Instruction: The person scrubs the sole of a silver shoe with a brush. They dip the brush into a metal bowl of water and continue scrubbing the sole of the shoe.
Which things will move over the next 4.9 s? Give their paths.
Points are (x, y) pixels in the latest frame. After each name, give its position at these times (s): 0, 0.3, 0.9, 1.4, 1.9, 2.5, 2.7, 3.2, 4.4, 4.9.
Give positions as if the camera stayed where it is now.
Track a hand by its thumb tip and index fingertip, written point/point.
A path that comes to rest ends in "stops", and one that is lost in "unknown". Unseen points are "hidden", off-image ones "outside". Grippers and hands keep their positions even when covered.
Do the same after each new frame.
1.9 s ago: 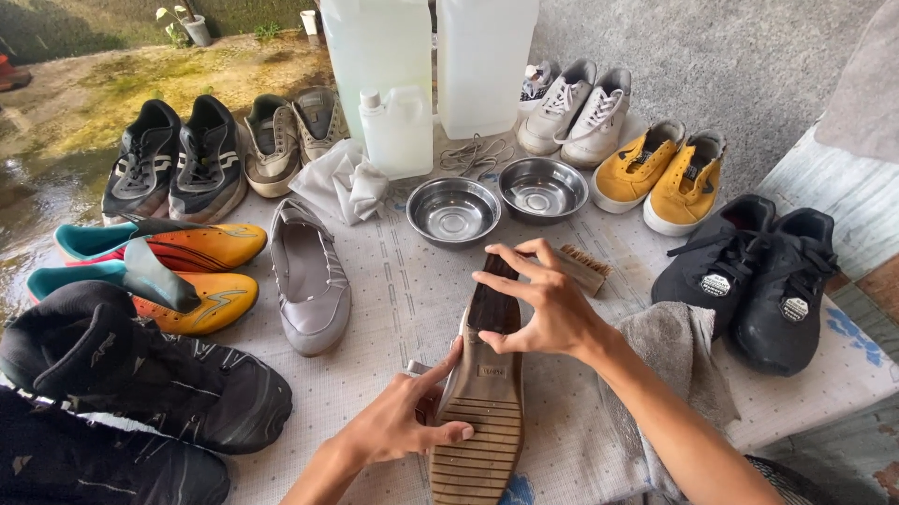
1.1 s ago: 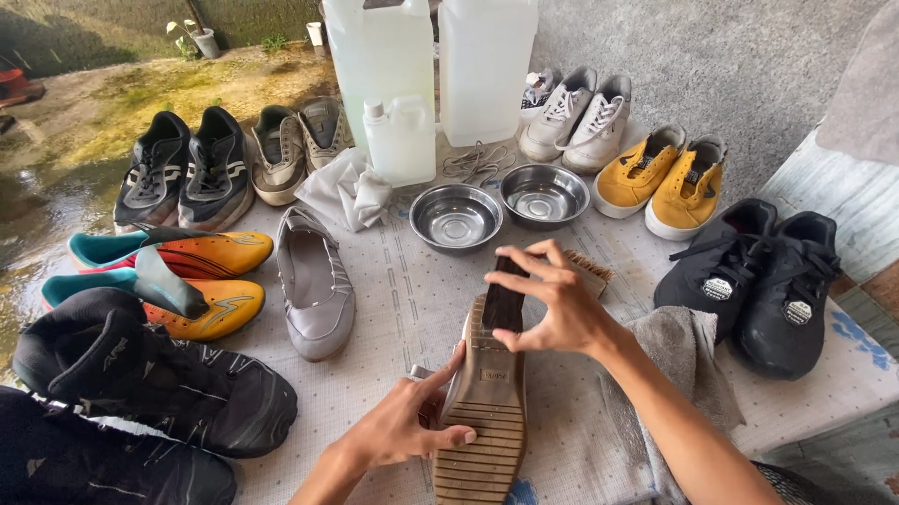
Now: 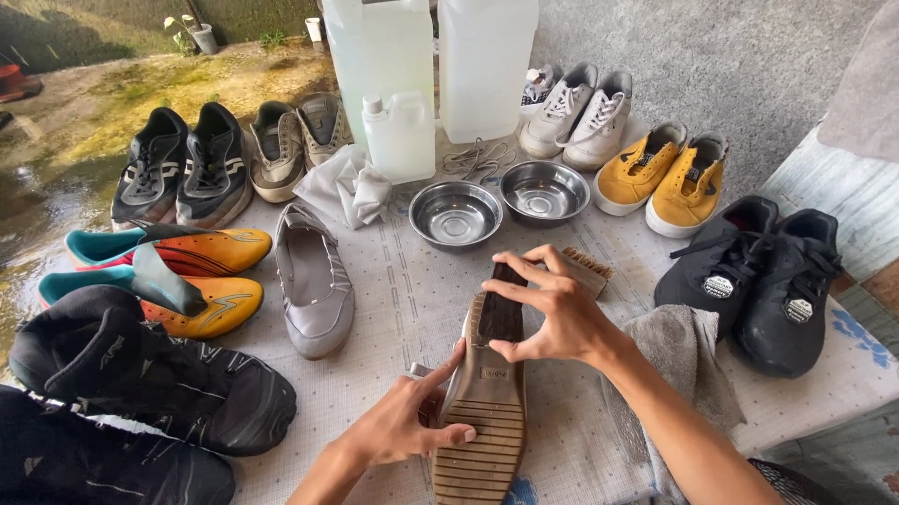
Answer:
dark scrubbing brush: (503, 304) (501, 307) (513, 311) (518, 298) (507, 313) (526, 311) (506, 310) (522, 303) (521, 314) (520, 312)
right hand: (496, 345)/(485, 286) (494, 347)/(478, 287) (516, 356)/(492, 294) (518, 338)/(497, 280) (504, 355)/(487, 294) (534, 353)/(504, 299) (503, 353)/(484, 292) (520, 347)/(502, 284) (525, 362)/(501, 300) (523, 358)/(500, 296)

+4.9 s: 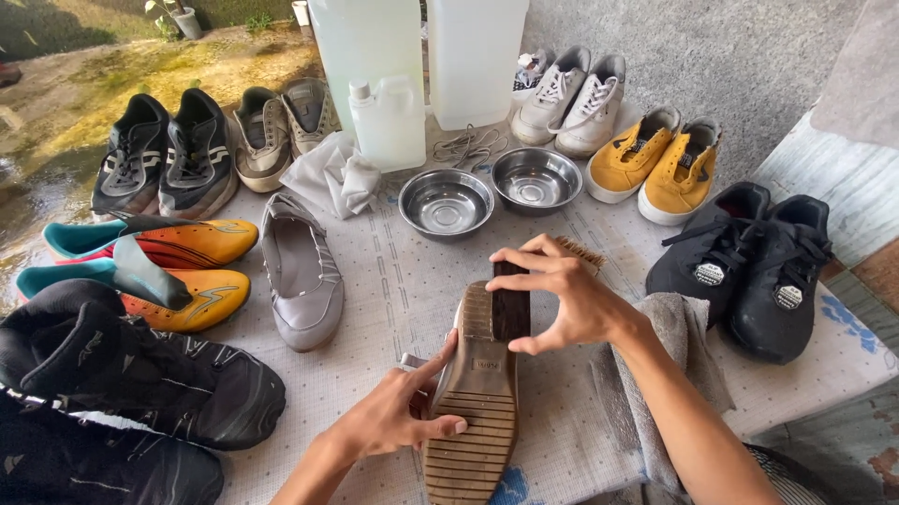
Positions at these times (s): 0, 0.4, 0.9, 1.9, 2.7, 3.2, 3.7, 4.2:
dark scrubbing brush: (511, 302) (503, 286) (483, 300) (485, 267) (475, 297) (483, 269) (492, 283) (494, 309)
right hand: (514, 348)/(490, 286) (501, 330)/(489, 268) (479, 341)/(463, 280) (469, 301)/(476, 242) (470, 338)/(457, 277) (466, 309)/(473, 243) (482, 326)/(478, 264) (496, 355)/(474, 292)

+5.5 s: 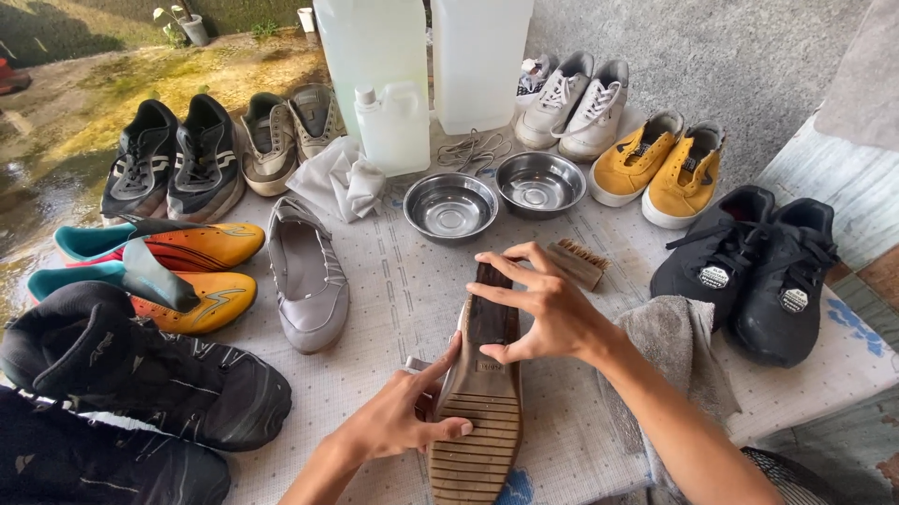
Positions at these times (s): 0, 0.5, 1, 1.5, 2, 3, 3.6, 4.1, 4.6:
dark scrubbing brush: (490, 306) (509, 302) (520, 295) (516, 282) (523, 280) (502, 279) (501, 266) stops
right hand: (487, 346)/(471, 286) (510, 345)/(489, 282) (519, 340)/(504, 277) (515, 323)/(500, 265) (524, 323)/(507, 266) (497, 313)/(488, 259) (487, 287)/(496, 244) (496, 294)/(500, 244) (489, 295)/(499, 241)

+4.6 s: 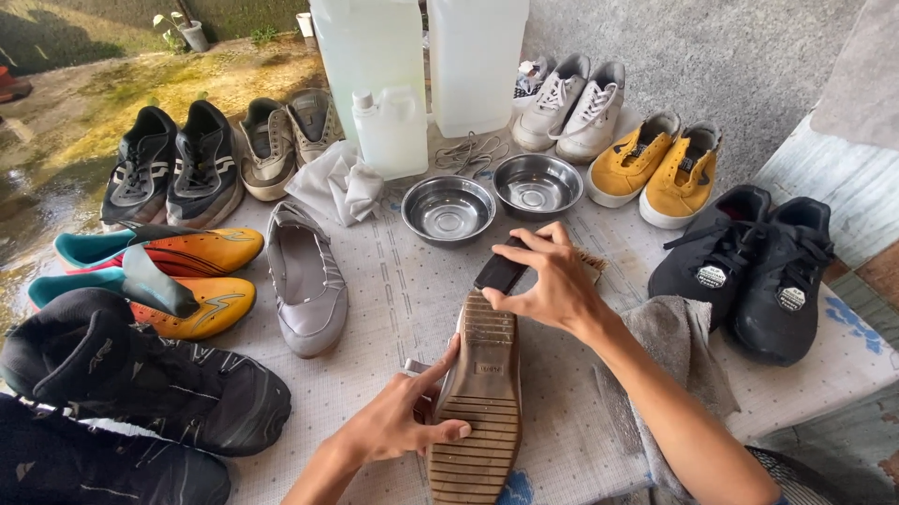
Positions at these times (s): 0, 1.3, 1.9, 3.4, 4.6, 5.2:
dark scrubbing brush: (501, 269) (521, 266) (523, 268) (490, 284) (497, 282) (510, 287)
right hand: (487, 297)/(496, 244) (511, 294)/(510, 247) (517, 297)/(511, 251) (482, 323)/(476, 262) (487, 321)/(485, 261) (504, 326)/(494, 267)

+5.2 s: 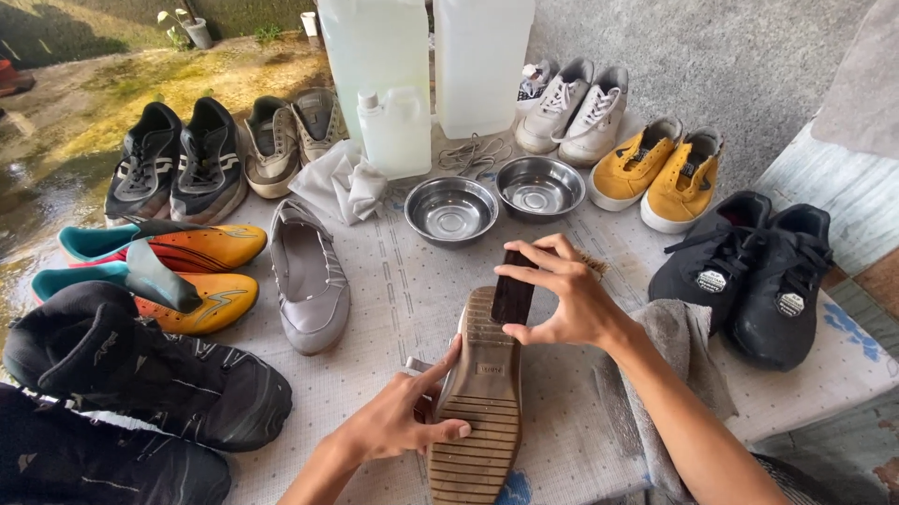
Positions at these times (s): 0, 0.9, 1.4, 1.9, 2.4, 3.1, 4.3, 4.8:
dark scrubbing brush: (514, 289) (521, 316) (516, 303) (502, 279) (491, 276) (477, 310) (493, 278) (501, 293)
right hand: (507, 328)/(498, 269) (529, 361)/(503, 299) (517, 345)/(499, 286) (489, 313)/(495, 255) (475, 310)/(483, 252) (476, 353)/(460, 291) (475, 302)/(486, 257) (493, 326)/(492, 272)

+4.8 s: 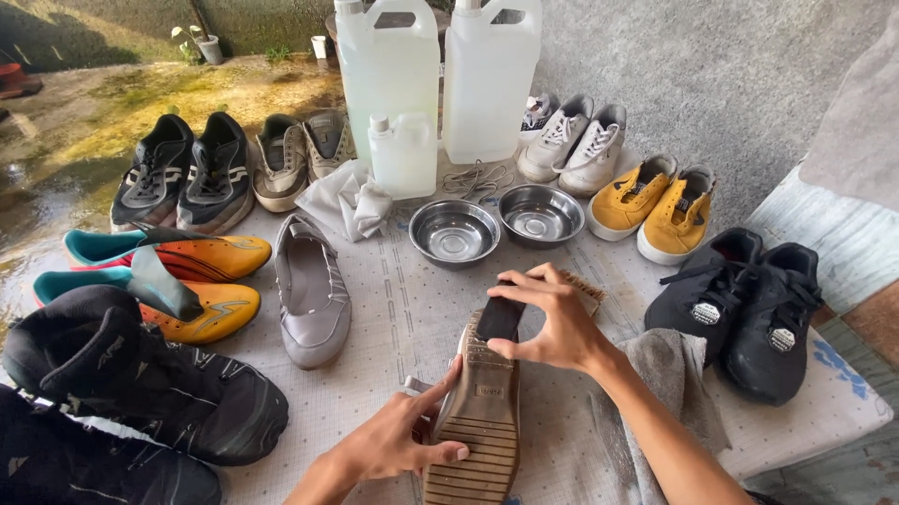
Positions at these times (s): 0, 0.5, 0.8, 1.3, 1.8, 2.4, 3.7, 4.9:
dark scrubbing brush: (501, 313) (508, 311) (512, 317) (519, 317) (525, 307) (522, 302) (509, 288) (496, 312)
right hand: (493, 346)/(492, 292) (502, 353)/(493, 294) (504, 362)/(495, 299) (510, 363)/(506, 298) (514, 345)/(514, 287) (512, 335)/(512, 280) (492, 312)/(505, 268) (484, 353)/(487, 288)

